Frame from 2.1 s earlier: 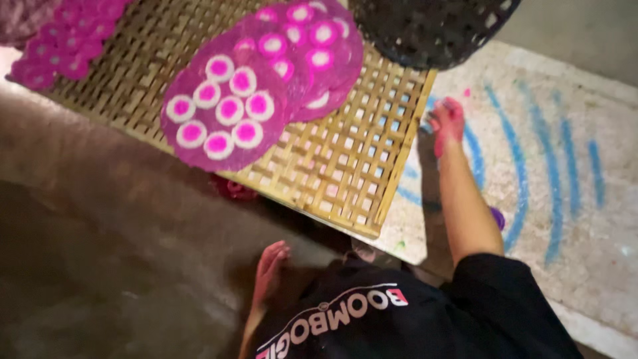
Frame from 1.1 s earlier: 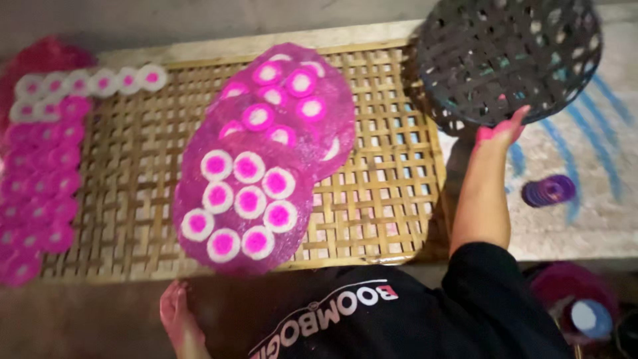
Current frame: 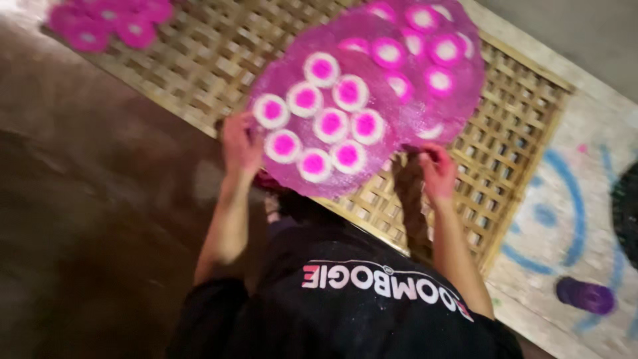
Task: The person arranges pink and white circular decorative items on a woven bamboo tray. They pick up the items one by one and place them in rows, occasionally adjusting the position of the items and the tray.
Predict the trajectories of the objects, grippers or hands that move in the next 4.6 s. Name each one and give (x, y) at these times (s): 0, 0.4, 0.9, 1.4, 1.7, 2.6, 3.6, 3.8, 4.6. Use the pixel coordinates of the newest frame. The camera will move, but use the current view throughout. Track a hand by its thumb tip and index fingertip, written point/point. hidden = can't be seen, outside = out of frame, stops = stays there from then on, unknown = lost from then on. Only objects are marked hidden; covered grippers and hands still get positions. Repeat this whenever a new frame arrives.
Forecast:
round pink plastic sheet: (321, 125) (327, 139) (315, 129) (242, 94) (276, 105) stops
white disc with pink center: (271, 111) (271, 111) (271, 111) (221, 78) (228, 82) (155, 91) (116, 65) stops
white disc with pink center: (321, 70) (321, 70) (321, 70) (321, 70) (321, 70) (321, 70) (301, 64) (322, 53) outside
white disc with pink center: (304, 99) (304, 99) (304, 99) (304, 99) (304, 99) (304, 99) (304, 99) (300, 111) (203, 12)
left hand: (257, 128)/(253, 118) (255, 132)/(249, 112) (249, 119)/(246, 114) (193, 58)/(190, 51) (156, 85)/(148, 66) (145, 99)/(142, 85) (267, 90)/(271, 69) (274, 94)/(276, 83) (192, 8)/(194, 1)
right hand: (423, 156)/(423, 148) (399, 149)/(411, 142) (277, 132)/(279, 119) (214, 87)/(213, 70) (207, 94)/(209, 83) (167, 97)/(169, 81) (301, 82)/(296, 72) (329, 52)/(328, 47) outside

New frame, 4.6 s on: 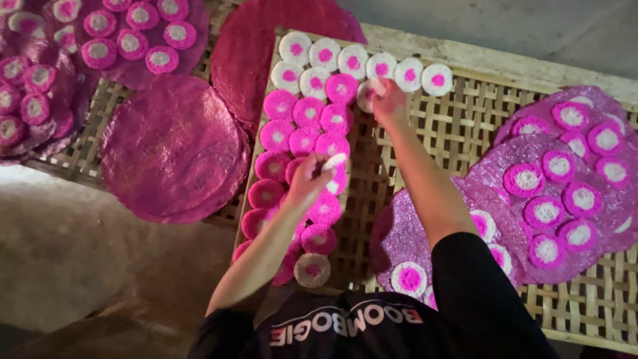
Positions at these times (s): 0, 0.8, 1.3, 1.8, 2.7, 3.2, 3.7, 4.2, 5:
white disc with pink center: (409, 279) (409, 279) (409, 279) (409, 279) (409, 279) (409, 279) (399, 264) (375, 232) (349, 142)
white disc with pink center: (478, 226) (478, 226) (478, 226) (477, 231) (427, 102) (419, 92) stops
white disc with pink center: (335, 168) (398, 106) (396, 92) stops
white disc with pink center: (449, 259) (449, 259) (449, 259) (449, 259) (449, 259) (449, 259) (444, 237) (425, 157) (354, 109)
left hand: (333, 174)/(331, 164) (370, 133)/(372, 112) (387, 158)/(393, 141) (434, 262)/(436, 244) (394, 201)/(398, 187) (407, 235)/(416, 220) (399, 256)/(404, 243) (372, 228)/(377, 213) (352, 151)/(350, 141)
right hand: (374, 93)/(379, 80) (397, 108)/(403, 96) (423, 128)/(432, 110) (462, 237)/(465, 232) (429, 100)/(435, 89) (443, 134)/(453, 116) (435, 257)/(436, 237) (448, 144)/(435, 141) (370, 132)/(353, 140)

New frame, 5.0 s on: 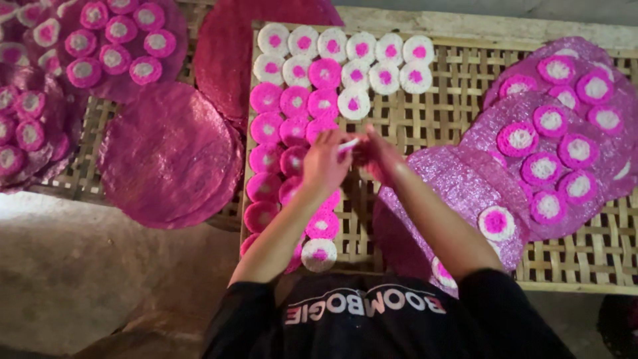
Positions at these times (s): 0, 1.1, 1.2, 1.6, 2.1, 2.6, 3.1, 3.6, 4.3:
white disc with pink center: (348, 146) (370, 98) (372, 110) stops
white disc with pink center: (446, 271) (446, 271) (446, 271) (446, 271) (446, 271) (446, 271) (446, 271) (446, 271) (437, 282)
white disc with pink center: (491, 275) (491, 275) (491, 275) (491, 275) (491, 275) (491, 275) (485, 269) (479, 262) (497, 225)
white disc with pink center: (495, 223) (495, 223) (495, 223) (491, 243) (490, 232) (421, 128) (401, 111) (397, 103) (397, 103)
left hand: (351, 153)/(349, 143) (361, 165)/(360, 151) (363, 163)/(362, 150) (341, 118)/(337, 102) (373, 159)/(373, 143) (354, 166)/(352, 151) (358, 169)/(357, 156) (424, 259)/(430, 239) (426, 260)/(427, 251)
right hand: (367, 130)/(350, 139) (380, 98)/(389, 78) (394, 111)/(400, 93) (494, 241)/(500, 236) (495, 233)/(496, 231) (434, 123)/(433, 114) (404, 109)/(412, 92) (467, 240)/(466, 232) (512, 206)/(506, 203)

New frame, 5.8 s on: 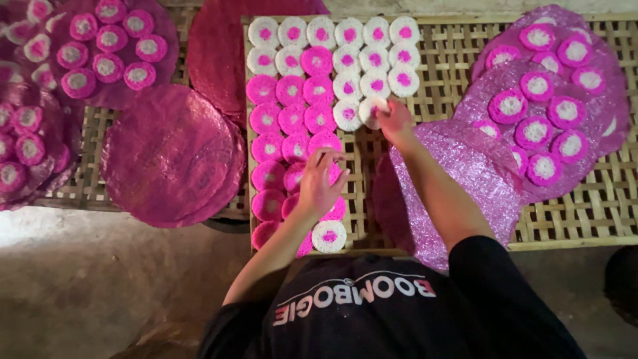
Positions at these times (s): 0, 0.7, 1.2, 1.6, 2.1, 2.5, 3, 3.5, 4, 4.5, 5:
round pink plastic sheet: (449, 194) (445, 193) (390, 163) (167, 135) (137, 140) (151, 158) stops
round pink plastic sheet: (523, 130) (523, 130) (523, 130) (523, 130) (523, 130) (507, 136) (452, 200) (458, 209) stops
white disc with pink center: (374, 111) (378, 125) stops
pink disc with white center: (537, 86) (537, 86) (537, 86) (537, 86) (537, 86) (537, 86) (537, 86) (444, 163) (411, 113) (387, 116) (400, 117)
pink disc with white center: (508, 107) (508, 107) (508, 107) (508, 107) (508, 107) (508, 107) (508, 107) (428, 196) (416, 177) (355, 156) (342, 152)
left hand: (347, 172)/(342, 159) (349, 185)/(348, 171) (332, 124)/(338, 96) (117, 170)/(101, 171) (134, 169)/(82, 199) (256, 154)/(228, 137) (372, 199)/(372, 181) (415, 189)/(408, 176) (406, 181)/(400, 174) (349, 157)/(342, 151) (341, 182)/(334, 171)
right hand: (376, 112)/(377, 103) (460, 151)/(463, 131) (421, 156)/(414, 151) (456, 168)/(461, 160) (444, 182)/(446, 169) (448, 175)/(447, 171) (420, 230)/(412, 218) (444, 175)/(439, 166) (419, 108)/(417, 97) (386, 119)/(390, 110) (348, 144)/(344, 135)

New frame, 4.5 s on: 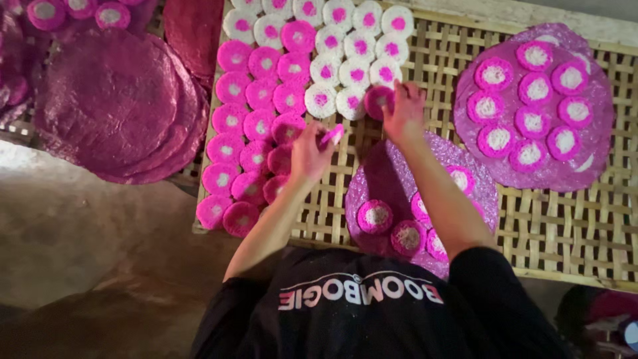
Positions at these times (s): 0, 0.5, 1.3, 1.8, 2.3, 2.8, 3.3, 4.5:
pink disc with white center: (379, 102) (389, 109) stops
pink disc with white center: (459, 181) (459, 181) (453, 185) (459, 174) (390, 140) (371, 136) (364, 140) (364, 140)
pink disc with white center: (375, 215) (375, 215) (375, 215) (375, 215) (375, 215) (375, 215) (395, 222) (386, 142)
left hand: (333, 139)/(327, 132) (320, 163)/(314, 150) (363, 186)/(364, 174) (380, 196)/(382, 185) (354, 198)/(355, 185) (348, 199)/(349, 184) (386, 223)/(389, 202) (361, 206)/(360, 183)
right hand: (379, 106)/(384, 97) (336, 126)/(333, 116) (441, 172)/(449, 166) (466, 179)/(469, 174) (399, 135)/(402, 122) (376, 127)/(384, 107) (430, 217)/(431, 210) (487, 176)/(509, 164)

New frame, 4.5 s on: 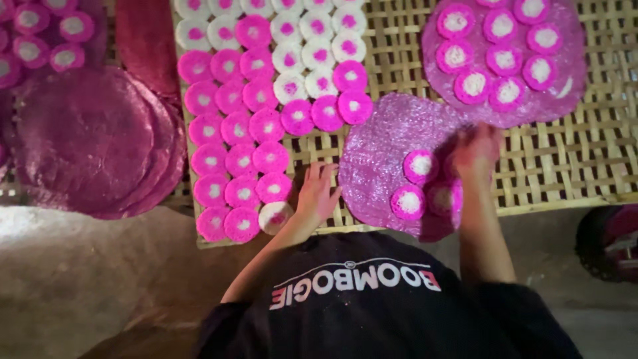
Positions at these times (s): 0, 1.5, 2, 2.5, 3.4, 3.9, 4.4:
pink disc with white center: (420, 166) (512, 148) (370, 148) (270, 184) (256, 176) stops
pink disc with white center: (408, 202) (446, 188) (365, 204) (259, 218) (286, 202) (267, 196) (267, 196)
pink disc with white center: (444, 199) (444, 199) (444, 199) (444, 199) (444, 199) (444, 199) (475, 192)
left hand: (342, 188)/(335, 166) (432, 188)/(433, 171) (362, 200)/(361, 182) (272, 207)/(268, 196) (264, 195)/(258, 186) (287, 195)/(282, 182) (253, 177)/(244, 169)
right hand: (460, 132)/(478, 116) (499, 142)/(502, 136) (381, 131)/(380, 115) (308, 155)/(310, 143) (313, 194)/(313, 168) (428, 182)/(436, 172) (486, 178)/(491, 176)

